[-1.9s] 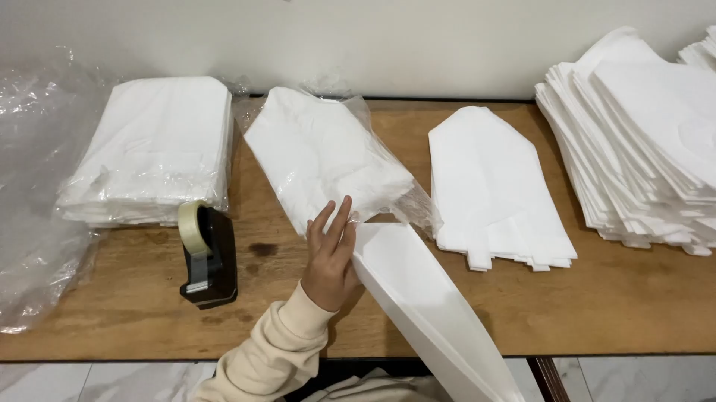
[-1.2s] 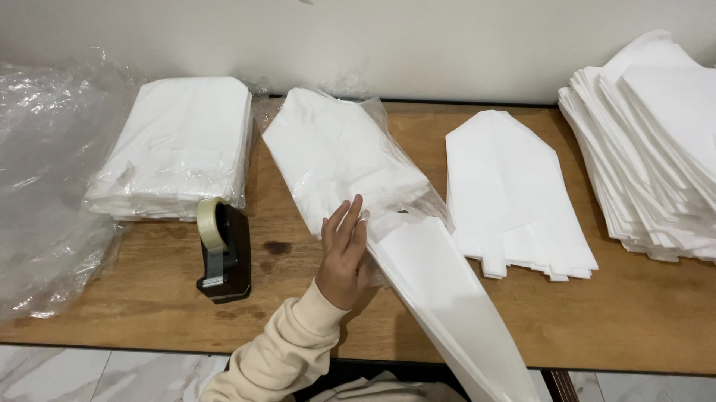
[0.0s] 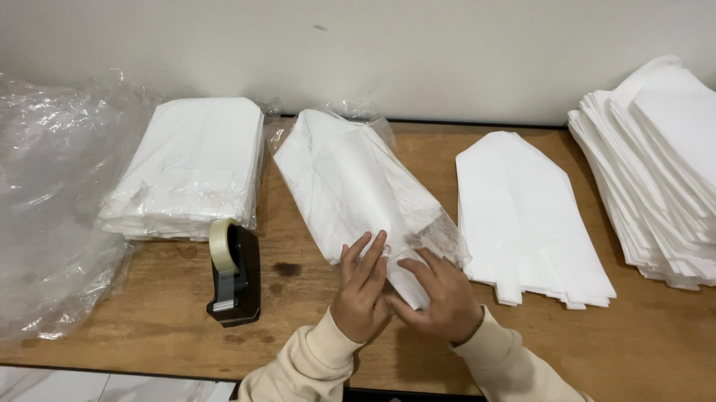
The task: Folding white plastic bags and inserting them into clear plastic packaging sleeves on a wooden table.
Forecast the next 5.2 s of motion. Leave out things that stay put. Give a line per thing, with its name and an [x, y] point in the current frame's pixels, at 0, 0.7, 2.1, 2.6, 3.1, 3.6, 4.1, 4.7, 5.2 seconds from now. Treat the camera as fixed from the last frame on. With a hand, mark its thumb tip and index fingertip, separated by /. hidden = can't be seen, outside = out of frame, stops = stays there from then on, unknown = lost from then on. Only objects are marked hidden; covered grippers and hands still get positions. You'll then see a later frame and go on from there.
white plastic bag: [375, 212] [383, 223] [353, 181] [349, 175] [347, 176] [347, 175] [353, 176] [359, 178] [359, 178]
clear plastic packaging sleeve: [360, 192] [368, 200] [357, 186] [357, 179] [354, 180] [354, 178] [367, 179] [381, 185] [382, 184]
right hand: [389, 296]/[401, 262] [448, 263]/[452, 246] [386, 221]/[360, 220] [355, 222]/[337, 220] [360, 246]/[358, 205] [369, 223]/[356, 208] [380, 241]/[374, 217] [539, 253]/[537, 239] [586, 273]/[603, 271]

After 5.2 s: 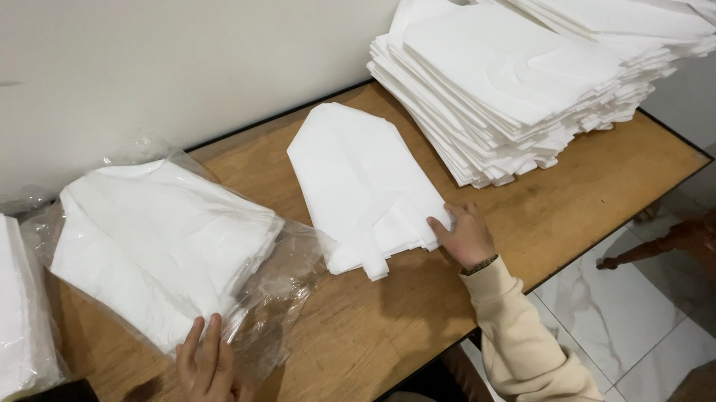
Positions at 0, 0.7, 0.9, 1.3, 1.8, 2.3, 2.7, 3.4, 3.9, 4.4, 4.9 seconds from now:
white plastic bag: [362, 185] [364, 187] [365, 188] [385, 194] [385, 201] [369, 201] [338, 216] [337, 217] [340, 217] [376, 185] [377, 185]
right hand: [431, 221]/[446, 207] [425, 225]/[452, 225] [427, 226]/[456, 230] [456, 211]/[464, 218] [454, 221]/[451, 212] [434, 251]/[411, 248] [373, 293]/[367, 280] [374, 290]/[366, 276] [359, 288]/[366, 281] [412, 221]/[397, 199] [406, 230]/[392, 211]

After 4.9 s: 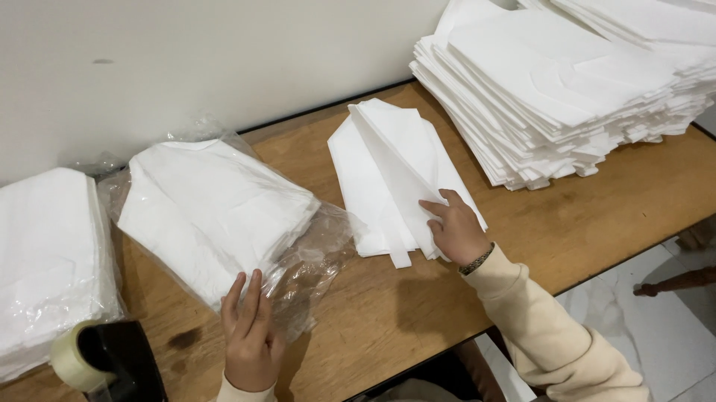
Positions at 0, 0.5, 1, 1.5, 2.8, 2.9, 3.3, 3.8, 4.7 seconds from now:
white plastic bag: [411, 176] [450, 226] [400, 289] [350, 352] [199, 254] [194, 261] [237, 259] [242, 263] [207, 229]
clear plastic packaging sleeve: [228, 227] [218, 237] [209, 247] [202, 256] [189, 253] [190, 252] [197, 253] [204, 253] [192, 249]
left hand: [255, 318]/[270, 292] [255, 320]/[268, 294] [254, 317]/[265, 283] [254, 322]/[251, 286] [245, 327]/[252, 302] [242, 329]/[249, 302] [240, 327]/[249, 298] [245, 327]/[257, 305] [242, 326]/[255, 309]
right hand: [435, 221]/[423, 202] [550, 290]/[529, 264] unknown

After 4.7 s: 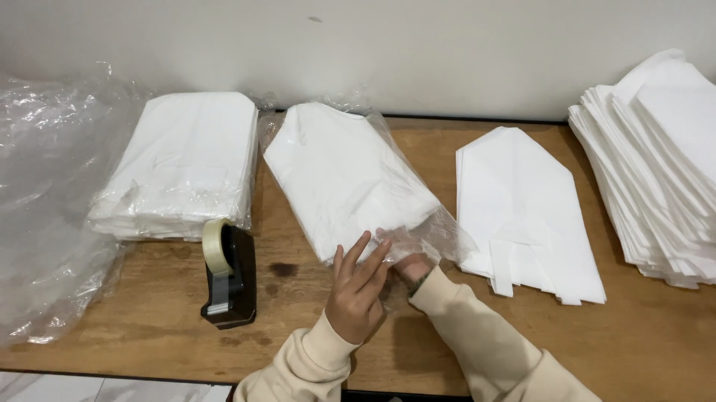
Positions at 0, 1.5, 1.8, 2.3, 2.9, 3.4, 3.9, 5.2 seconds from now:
white plastic bag: [522, 214] [522, 214] [522, 214] [522, 214] [518, 213] [549, 236] [544, 226] [547, 210]
clear plastic packaging sleeve: [358, 194] [366, 185] [375, 188] [383, 190] [383, 191] [379, 190] stops
right hand: [385, 253]/[382, 258] [379, 219]/[365, 198] [391, 270]/[389, 230] [573, 269]/[575, 262] [560, 278]/[596, 282] [604, 290]/[612, 291] [612, 318]/[601, 303] [562, 282]/[570, 257]

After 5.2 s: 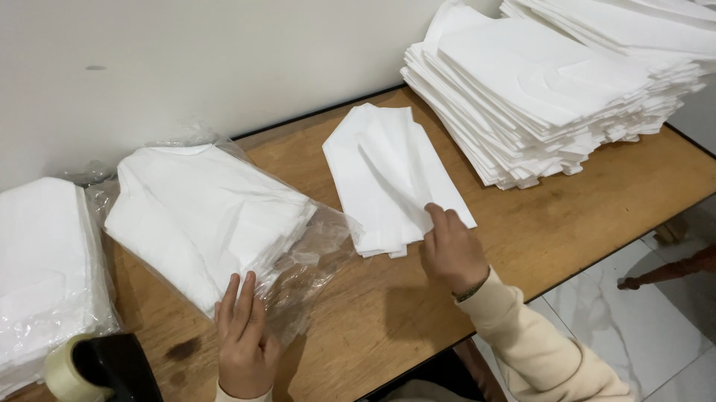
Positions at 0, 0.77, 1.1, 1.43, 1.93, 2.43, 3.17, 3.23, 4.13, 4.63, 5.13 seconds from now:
white plastic bag: [403, 173] [398, 175] [402, 183] [462, 245] [388, 285] [332, 315] [192, 272] [199, 269] [237, 266] [253, 266] [235, 249]
clear plastic packaging sleeve: [224, 234] [221, 236] [219, 237] [214, 236] [210, 238] [193, 244] [178, 255] [179, 256] [192, 254] [199, 252] [203, 254]
left hand: [249, 322]/[266, 303] [247, 323]/[264, 297] [249, 321]/[264, 294] [252, 326]/[265, 296] [258, 319]/[268, 292] [253, 322]/[248, 294] [246, 328]/[253, 305] [248, 327]/[251, 303] [247, 325]/[258, 297] [249, 332]/[262, 299] [250, 333]/[264, 301]
right hand: [432, 233]/[430, 208] [433, 224]/[442, 222] [454, 230]/[457, 235] [516, 268]/[515, 245] unknown

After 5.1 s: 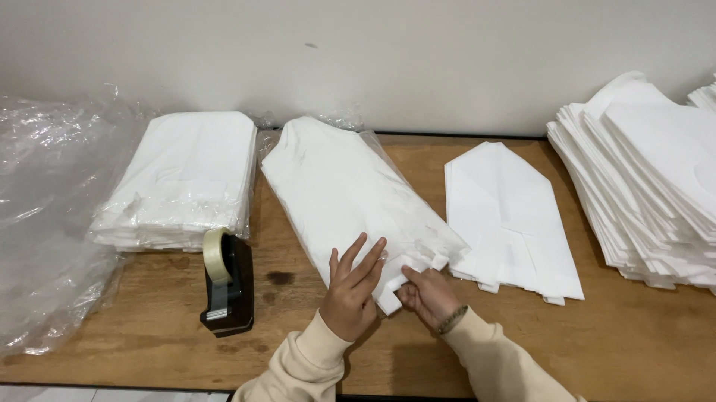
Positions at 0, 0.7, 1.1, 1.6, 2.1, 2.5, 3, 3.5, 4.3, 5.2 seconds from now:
white plastic bag: [364, 214] [344, 193] [340, 190] [333, 183] [336, 187] [337, 187] stops
white plastic bag: [507, 221] [507, 221] [507, 221] [507, 221] [507, 221] [507, 221] [507, 221] [507, 221] [518, 212] [539, 215]
clear plastic packaging sleeve: [356, 203] [351, 198] [347, 195] [340, 192] [343, 194] [345, 195] [358, 196] [369, 194] stops
left hand: [360, 283]/[388, 260] [360, 279]/[383, 264] [362, 278]/[381, 267] [366, 274]/[380, 270] [369, 279]/[383, 262] [375, 280]/[385, 260] [370, 278]/[384, 258] [366, 278]/[382, 259] [358, 281]/[374, 263] [366, 280]/[380, 263]
right hand: [402, 266]/[397, 277] [378, 278]/[383, 276] [397, 249]/[368, 214] [357, 223]/[344, 207] [401, 208]/[366, 201] [341, 245]/[331, 223] [373, 272]/[366, 267] [549, 268]/[559, 266] [555, 269]/[565, 279] [566, 278]/[542, 265]

